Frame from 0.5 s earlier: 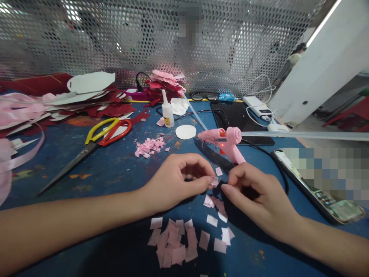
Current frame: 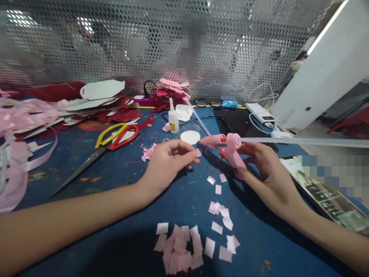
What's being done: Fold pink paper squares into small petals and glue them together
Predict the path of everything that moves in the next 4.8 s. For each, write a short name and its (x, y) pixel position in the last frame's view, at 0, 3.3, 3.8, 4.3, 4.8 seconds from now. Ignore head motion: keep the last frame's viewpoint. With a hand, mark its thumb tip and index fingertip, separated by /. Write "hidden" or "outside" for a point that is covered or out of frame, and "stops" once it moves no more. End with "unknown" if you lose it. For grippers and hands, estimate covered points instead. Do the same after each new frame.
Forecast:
pink hot glue gun: (227, 147) (255, 204) (253, 175) (247, 153) (232, 154)
small pink paper square: (198, 153) (199, 163) (197, 157) (198, 160) (212, 188)
left hand: (201, 154)/(196, 155) (201, 164)/(197, 164) (200, 158)/(194, 159) (203, 161)/(197, 161) (214, 190)/(208, 187)
right hand: (239, 168)/(241, 147) (245, 193)/(242, 196) (240, 181)/(241, 176) (255, 165)/(272, 165) (223, 196)/(223, 195)

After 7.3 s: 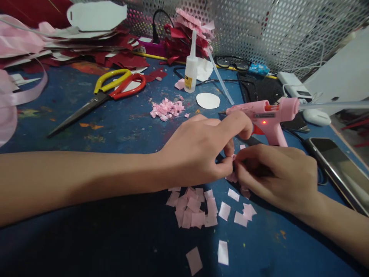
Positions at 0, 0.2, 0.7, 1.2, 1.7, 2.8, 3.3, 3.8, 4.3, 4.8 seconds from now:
small pink paper square: (234, 158) (232, 158) (236, 160) (243, 153) (237, 160) (215, 148) (197, 110) (179, 93) (174, 92) hidden
left hand: (226, 159)/(243, 142) (223, 156)/(245, 144) (231, 159)/(251, 153) (245, 165)/(261, 150) (240, 161)/(255, 152) (227, 159)/(243, 130) (194, 118)/(202, 113) (179, 99)/(183, 88) (175, 92)/(160, 28) (180, 103)/(157, 8)
right hand: (236, 159)/(240, 166) (236, 160)/(239, 168) (238, 164)/(244, 178) (245, 153)/(248, 158) (245, 177)/(227, 155) (278, 194)/(222, 157) (286, 151)/(232, 148) (279, 163)/(237, 172) (275, 167)/(243, 178) (270, 168)/(243, 182)

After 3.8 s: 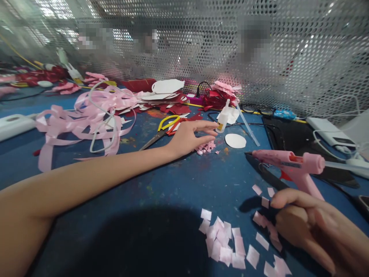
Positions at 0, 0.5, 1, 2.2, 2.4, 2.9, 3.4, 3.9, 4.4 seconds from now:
small pink paper square: (271, 192) (271, 192) (271, 192) (274, 191) (272, 188) (276, 186) (282, 186) (274, 189) (278, 196)
left hand: (216, 139)/(220, 131) (216, 135)/(212, 102) (218, 142)/(214, 97) (222, 149)/(225, 150) (230, 166)/(238, 172) (275, 183)/(262, 199) (283, 193)/(270, 167) (284, 192)/(270, 164) (277, 199)/(277, 171)
right hand: (308, 210)/(268, 211) (306, 214)/(274, 218) (302, 214)/(275, 223) (284, 186)/(277, 194) (278, 191)/(270, 185) (277, 190)/(272, 192) (292, 192)/(280, 190) (281, 194)/(275, 190) (281, 201)/(281, 201)

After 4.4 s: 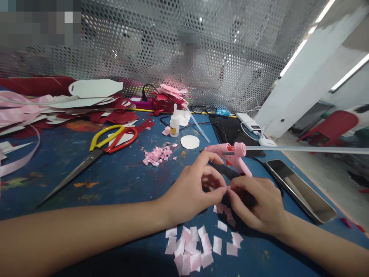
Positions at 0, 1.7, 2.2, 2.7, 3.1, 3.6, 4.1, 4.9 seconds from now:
small pink paper square: (228, 189) (209, 164) (208, 163) (212, 168) (216, 172) (222, 184) (224, 182) (226, 185)
left hand: (227, 191)/(223, 168) (211, 163)/(195, 145) (210, 163)/(194, 146) (215, 168)/(200, 150) (221, 175)/(207, 155) (227, 187)/(213, 162) (222, 184)/(216, 163) (221, 186)/(223, 171)

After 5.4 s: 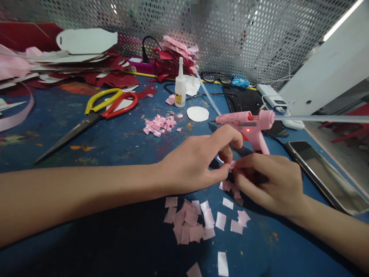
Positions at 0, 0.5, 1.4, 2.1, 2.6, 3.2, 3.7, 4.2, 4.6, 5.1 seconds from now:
small pink paper square: (232, 165) (232, 163) (229, 162) (234, 161) (202, 140) (181, 108) (180, 101) (177, 142) hidden hidden
left hand: (225, 166)/(238, 152) (226, 163)/(237, 148) (224, 163)/(234, 142) (232, 167)/(251, 159) (203, 145)/(202, 142) (178, 116)/(181, 104) (179, 107)/(179, 101) (179, 103)/(179, 103) (189, 125)/(199, 122) (191, 220)/(185, 209)
right hand: (239, 168)/(241, 177) (234, 161)/(237, 163) (234, 164)/(234, 167) (238, 161)/(243, 167) (239, 177)/(257, 192) (237, 182)/(251, 196) (237, 181)/(250, 196) stops

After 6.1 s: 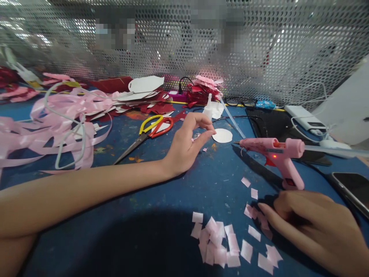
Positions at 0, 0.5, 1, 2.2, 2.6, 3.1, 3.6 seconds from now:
small pink paper square: (246, 182) (246, 182) (246, 182) (243, 182) (248, 182) (249, 180) (237, 173)
left hand: (212, 132)/(209, 128) (237, 191)/(233, 186) (235, 163)/(239, 171) (240, 170)/(242, 177) (241, 172)/(244, 175) (250, 178)/(249, 179) (241, 173)/(237, 172)
right hand: (263, 206)/(282, 231) (252, 209)/(245, 189) (250, 210)/(243, 186) (254, 205)/(242, 192) (265, 209)/(249, 189) (292, 196)/(253, 182) (294, 200)/(292, 211)

